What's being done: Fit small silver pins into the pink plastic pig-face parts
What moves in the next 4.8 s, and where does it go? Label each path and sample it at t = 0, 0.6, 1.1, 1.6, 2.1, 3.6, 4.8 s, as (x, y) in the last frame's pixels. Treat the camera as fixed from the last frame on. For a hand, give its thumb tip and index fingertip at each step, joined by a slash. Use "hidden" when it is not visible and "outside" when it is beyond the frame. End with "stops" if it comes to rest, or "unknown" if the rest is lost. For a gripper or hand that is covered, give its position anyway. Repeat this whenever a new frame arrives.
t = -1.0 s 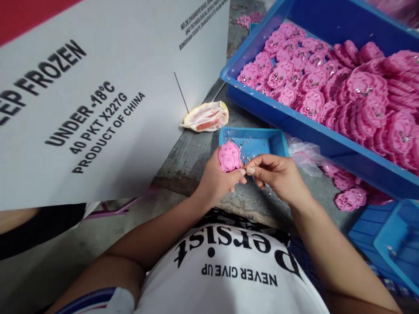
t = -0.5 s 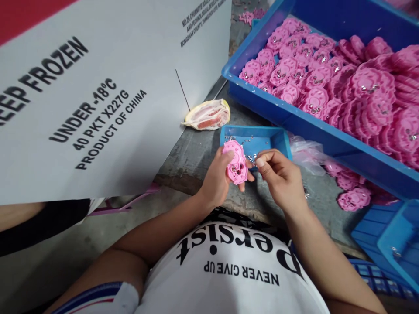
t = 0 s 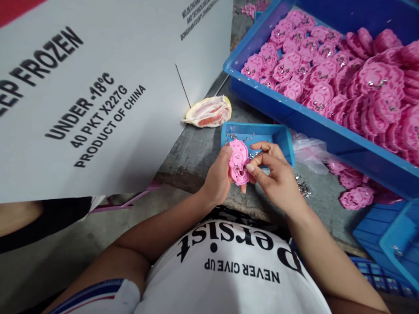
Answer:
pink plastic pig-face part: (239, 162) (243, 165) (242, 163) (232, 178) (233, 184) (233, 185) (235, 154)
small silver pin: hidden hidden hidden hidden hidden (251, 140) (257, 160)
left hand: (233, 141)/(247, 146) (238, 141)/(255, 150) (244, 143)/(251, 152) (240, 192)/(241, 174) (235, 198)/(241, 185) (233, 201)/(240, 189) (252, 169)/(243, 153)
right hand: (248, 165)/(251, 174) (247, 167)/(251, 177) (249, 165)/(252, 168) (261, 146)/(258, 146) (248, 145)/(236, 142) (256, 142)/(251, 142) (263, 163)/(265, 160)

